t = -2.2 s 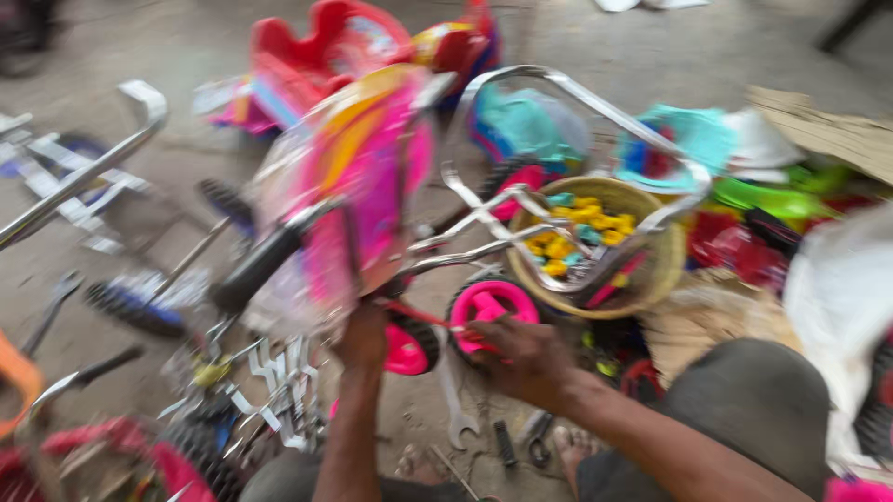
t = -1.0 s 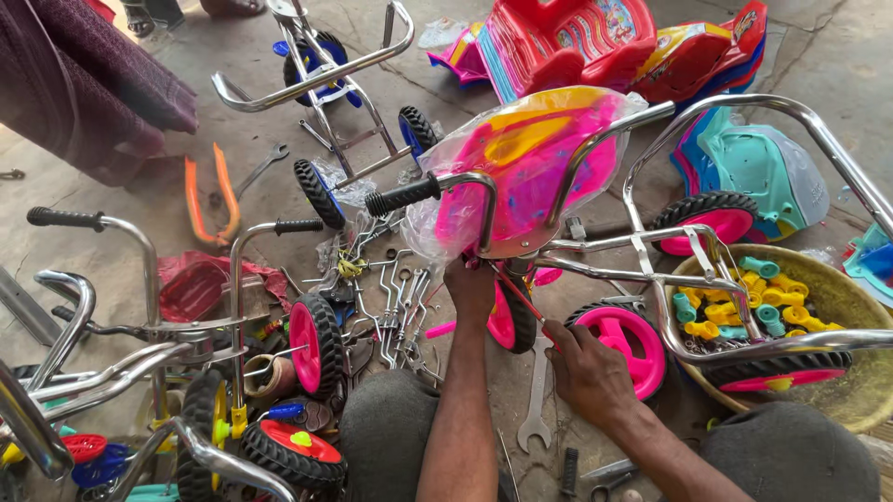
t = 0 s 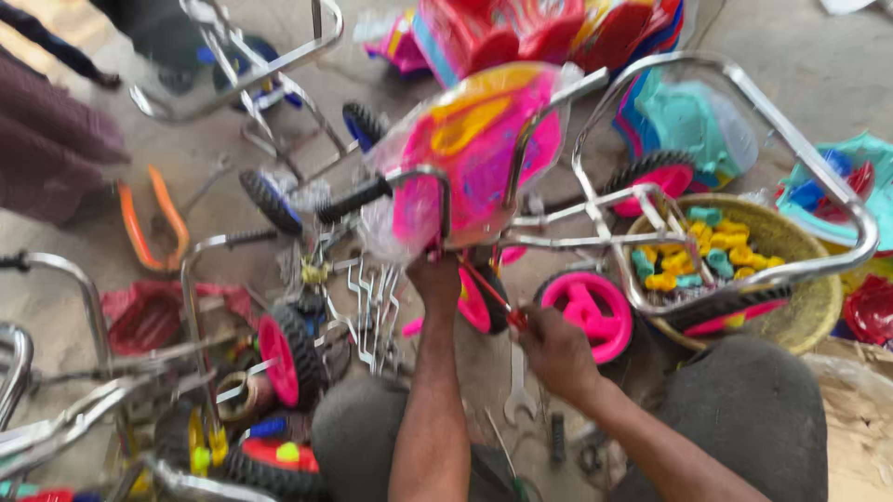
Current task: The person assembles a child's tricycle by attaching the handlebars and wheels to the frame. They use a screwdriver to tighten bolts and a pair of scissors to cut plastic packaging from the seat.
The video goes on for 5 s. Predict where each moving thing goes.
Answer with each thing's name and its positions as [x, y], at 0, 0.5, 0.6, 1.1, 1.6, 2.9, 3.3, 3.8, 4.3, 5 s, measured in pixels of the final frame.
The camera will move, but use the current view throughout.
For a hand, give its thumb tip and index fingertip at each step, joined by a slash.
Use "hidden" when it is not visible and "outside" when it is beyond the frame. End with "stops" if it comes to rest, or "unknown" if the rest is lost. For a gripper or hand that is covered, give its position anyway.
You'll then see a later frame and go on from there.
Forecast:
chrome tricycle with pink and yellow front panel: [488, 206] [497, 211] [495, 211] [486, 211] [476, 224] [516, 234] [523, 223] [527, 239] [528, 240] [539, 237]
red-handled screwdriver: [511, 312] [517, 333] [537, 352] [523, 370] [524, 373] [553, 379] stops
left hand: [448, 244]/[443, 236] [413, 243]/[419, 232] [372, 242]/[392, 233] [410, 275]/[407, 279] [434, 247]/[419, 239] [444, 295]/[452, 305] [427, 289]/[432, 295] [373, 188]/[356, 153] [406, 195]/[397, 162] [596, 292]/[587, 269]
right hand: [519, 327]/[523, 308] [530, 356]/[525, 343] [543, 366]/[541, 358] [527, 385]/[525, 377] [532, 374]/[529, 356] [613, 237]/[624, 228] [625, 194]/[633, 166] [650, 199]/[644, 177] [653, 197]/[650, 167] [614, 271]/[627, 230]

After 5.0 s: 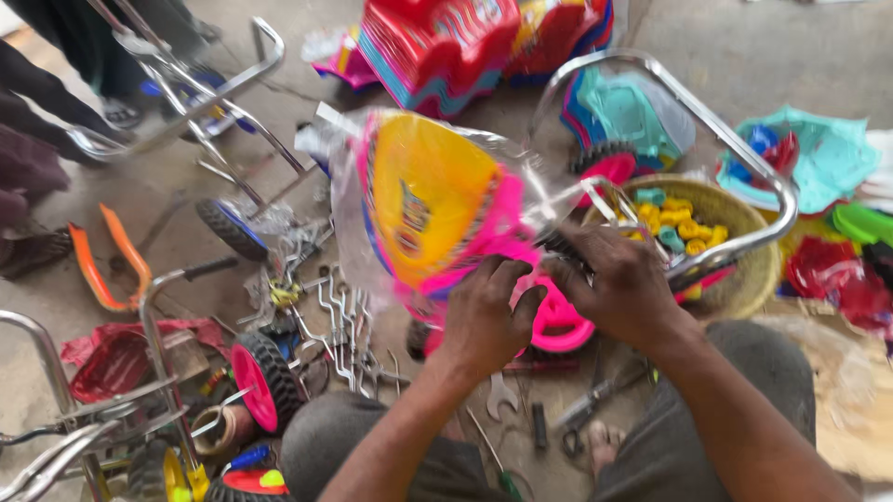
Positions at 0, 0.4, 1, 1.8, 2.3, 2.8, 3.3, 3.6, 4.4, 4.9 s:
chrome tricycle with pink and yellow front panel: [481, 237] [467, 234] [442, 237] [428, 247] [474, 255] [498, 243] [494, 250] stops
red-handled screwdriver: [544, 365] [544, 365] [547, 364] [553, 361] [680, 316] [635, 330] [611, 300] [601, 298] [583, 291] [587, 301]
left hand: [536, 284]/[524, 264] [508, 286]/[503, 280] [489, 295]/[461, 251] [414, 349]/[387, 304] [523, 203]/[518, 192] [556, 186]/[550, 163] [555, 195]/[563, 168] [550, 193]/[566, 172] [553, 193]/[555, 169] [548, 192]/[552, 174]
right hand: [549, 262]/[555, 221] [534, 365]/[533, 361] [520, 384]/[512, 375] [546, 328]/[537, 324] [681, 290]/[667, 277] [635, 367]/[650, 330] [607, 345]/[628, 310] [596, 340]/[617, 304] [585, 333]/[602, 296] [592, 330]/[608, 309]

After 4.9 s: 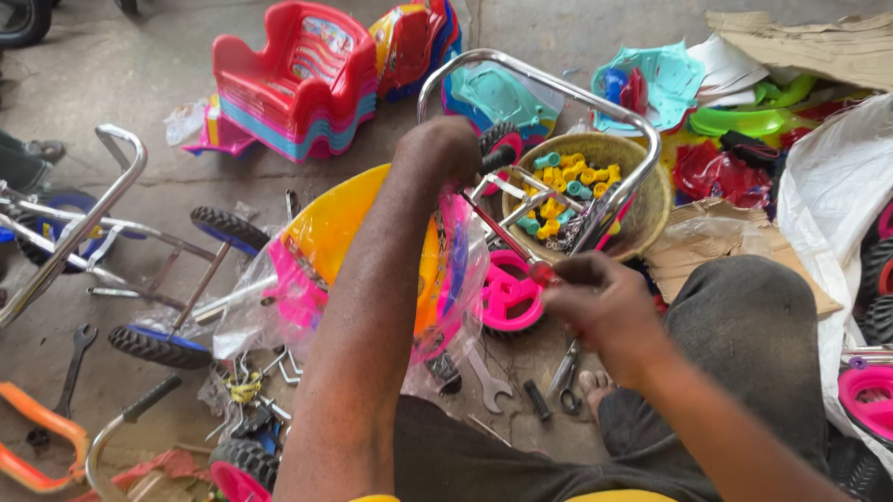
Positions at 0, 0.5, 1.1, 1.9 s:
red-handled screwdriver: [537, 269] [547, 265] [557, 265] [549, 265]
left hand: [466, 189]/[463, 173] [465, 189]/[464, 169] [479, 176]/[472, 161] [471, 183]/[467, 167]
right hand: [552, 293]/[557, 270] [563, 289]/[579, 262] stops

